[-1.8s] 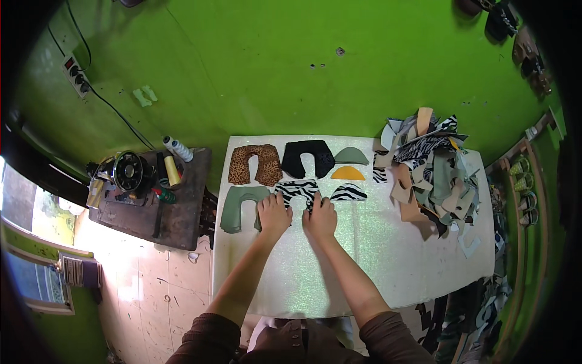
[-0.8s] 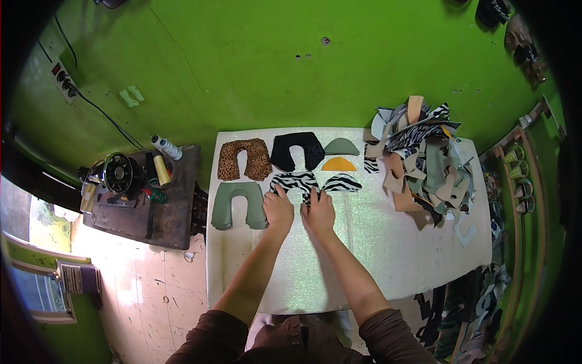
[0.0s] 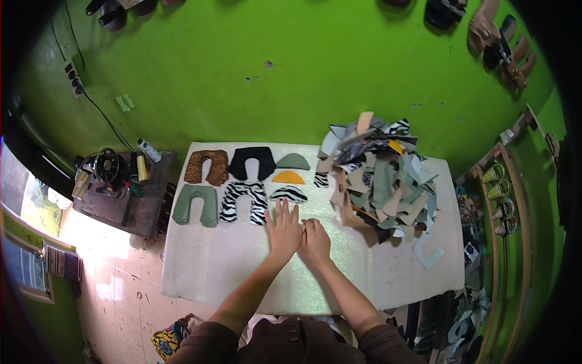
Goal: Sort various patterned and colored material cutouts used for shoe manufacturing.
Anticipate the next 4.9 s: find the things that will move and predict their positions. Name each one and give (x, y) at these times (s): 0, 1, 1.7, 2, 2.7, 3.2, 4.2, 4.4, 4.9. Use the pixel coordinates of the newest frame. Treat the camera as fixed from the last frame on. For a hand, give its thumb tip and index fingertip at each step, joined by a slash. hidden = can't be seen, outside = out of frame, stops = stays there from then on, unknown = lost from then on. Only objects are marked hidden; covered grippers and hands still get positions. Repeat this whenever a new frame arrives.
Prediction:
green U-shaped cutouts: (387, 177) (397, 186) (385, 207) (386, 184) (380, 172) (389, 176) (271, 202) (243, 204) (200, 204)
left hand: (299, 225)/(294, 205) (394, 194)/(394, 172) (373, 205)/(370, 202) (374, 188)/(369, 188) (375, 175)/(372, 163) (377, 184)/(376, 175) (274, 214)/(273, 201) (241, 208)/(243, 208) (190, 208)/(198, 209)
right hand: (303, 228)/(305, 222) (397, 191)/(400, 184) (395, 210)/(392, 201) (396, 180)/(392, 178) (386, 174)/(387, 167) (404, 169)/(405, 169) (282, 204)/(284, 194) (254, 213)/(258, 206) (218, 208)/(219, 208)

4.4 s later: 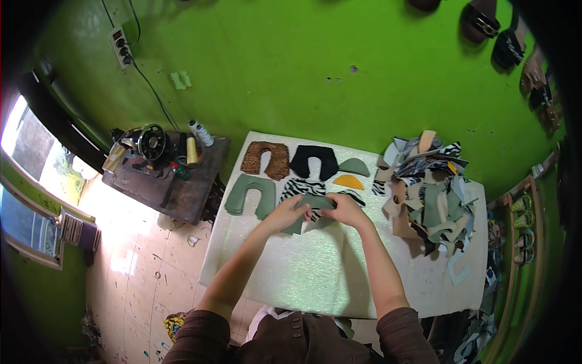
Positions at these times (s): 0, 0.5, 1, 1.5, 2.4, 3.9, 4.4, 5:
green U-shaped cutouts: (314, 203) (259, 195) (254, 185) (255, 185) (253, 182) (258, 186) stops
left hand: (309, 206)/(310, 206) (246, 198)/(254, 200) (241, 184)/(241, 183) (244, 189)/(241, 182) (253, 192)/(253, 181) (346, 234)/(344, 219) (420, 217)/(419, 211) (429, 195)/(427, 183)
right hand: (320, 213)/(323, 207) (277, 202)/(277, 202) (274, 197)/(273, 196) (278, 198)/(282, 192) (261, 191)/(265, 181) (351, 239)/(354, 226) (444, 217)/(446, 208) (449, 199)/(449, 194)

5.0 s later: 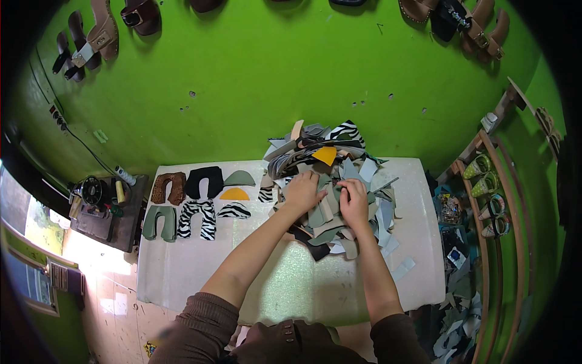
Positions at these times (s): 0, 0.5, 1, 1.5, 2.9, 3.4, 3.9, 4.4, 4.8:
green U-shaped cutout: (327, 187) (330, 196) (315, 188) (310, 190) (165, 216) (162, 212) stops
left hand: (322, 190)/(317, 177) (327, 208)/(327, 198) (309, 200)/(312, 196) (284, 216)/(298, 196) (151, 226)/(160, 219) (149, 219)/(157, 212) (157, 221)/(157, 210) (172, 234)/(169, 220) (205, 260)/(206, 245)
right hand: (345, 190)/(342, 184) (337, 189)/(328, 174) (334, 196)/(327, 186) (333, 191)/(325, 184) (189, 218)/(179, 219) (180, 212)/(180, 210) (173, 225)/(175, 211) (173, 235)/(176, 220) (206, 262)/(209, 246)

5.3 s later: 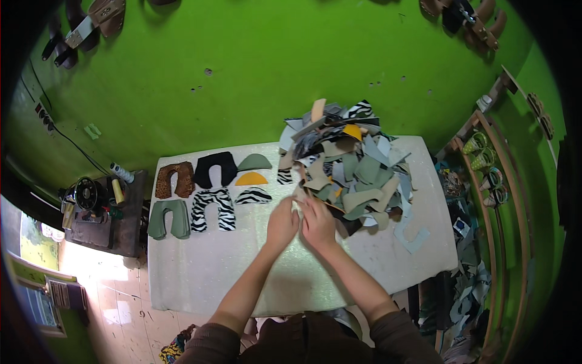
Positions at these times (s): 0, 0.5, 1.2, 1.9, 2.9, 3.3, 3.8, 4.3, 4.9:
green U-shaped cutout: hidden (307, 198) (298, 191) (305, 184) (340, 208) (323, 195) (322, 202) (321, 214) (324, 219)
green U-shaped cutout with beige backing: (360, 197) (360, 197) (352, 199) (377, 187) (359, 182) (329, 195) (333, 202) (326, 217) (329, 222)
left hand: (294, 213)/(293, 198) (299, 202)/(299, 196) (299, 180)/(299, 173) (306, 175)/(306, 165) (351, 214)/(337, 186) (331, 191)/(329, 176) (321, 184)/(325, 176) (306, 185)/(327, 190) (316, 196)/(323, 186)
right hand: (302, 215)/(300, 204) (322, 189)/(317, 185) (358, 198)/(352, 189) (373, 169)/(360, 169) (375, 170)/(372, 160) (385, 179)/(383, 166) (348, 204)/(343, 202) (335, 213)/(329, 207) (332, 218)/(326, 212)

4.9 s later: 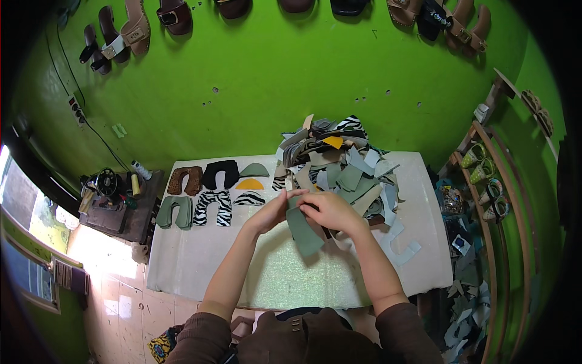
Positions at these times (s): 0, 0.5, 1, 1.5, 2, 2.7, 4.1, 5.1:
green U-shaped cutout: (298, 215) (291, 215) (286, 195) (281, 190) (282, 189) (274, 196) (296, 220) (250, 221)
green U-shaped cutout with beige backing: (299, 216) (293, 215) (288, 194) (283, 190) (284, 189) (274, 196) (297, 219) (250, 220)
green U-shaped cutout: (350, 178) (350, 178) (349, 177) (323, 187) (338, 193) (335, 185) (303, 216) (249, 218)
left hand: (291, 192)/(303, 188) (298, 217)/(299, 198) (287, 189)/(291, 190) (272, 186)/(277, 185) (272, 187)/(277, 186) (262, 183)/(277, 183) (290, 233)/(299, 209) (231, 240)/(244, 230)
right hand: (303, 213)/(300, 208) (307, 225)/(303, 222) (353, 184)/(362, 182) (322, 196)/(325, 197) (353, 186)/(359, 188) (336, 185)/(331, 179) (311, 223)/(305, 216) (269, 235)/(264, 227)

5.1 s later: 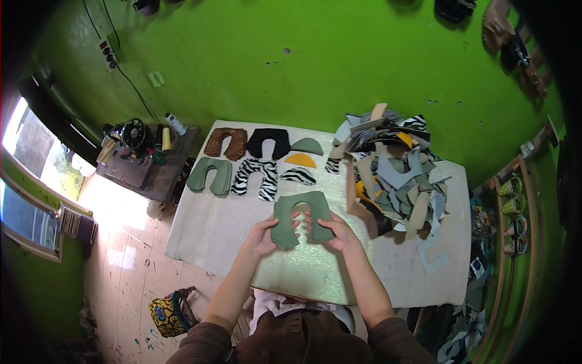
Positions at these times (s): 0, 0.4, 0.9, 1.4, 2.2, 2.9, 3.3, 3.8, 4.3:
green U-shaped cutout: (301, 202) (246, 185) (217, 165) (218, 168) hidden hidden hidden hidden hidden
green U-shaped cutout with beige backing: (301, 201) (246, 185) (217, 165) (218, 168) hidden hidden hidden hidden hidden
green U-shaped cutout: (303, 199) (246, 183) (217, 164) stops
left hand: (278, 220)/(292, 211) (230, 203)/(235, 194) (200, 178)/(203, 170) (199, 182)/(199, 169) (216, 178)/(217, 162) (236, 205)/(242, 191) (308, 230)/(323, 215) (344, 224)/(358, 206) (345, 209)/(351, 196)
right hand: (319, 221)/(312, 210) (259, 208)/(257, 196) (228, 182)/(234, 175) (228, 194)/(237, 182) (222, 179)/(226, 163) (244, 207)/(246, 191) (319, 235)/(319, 222) (375, 222)/(379, 210) (381, 205)/(384, 205)

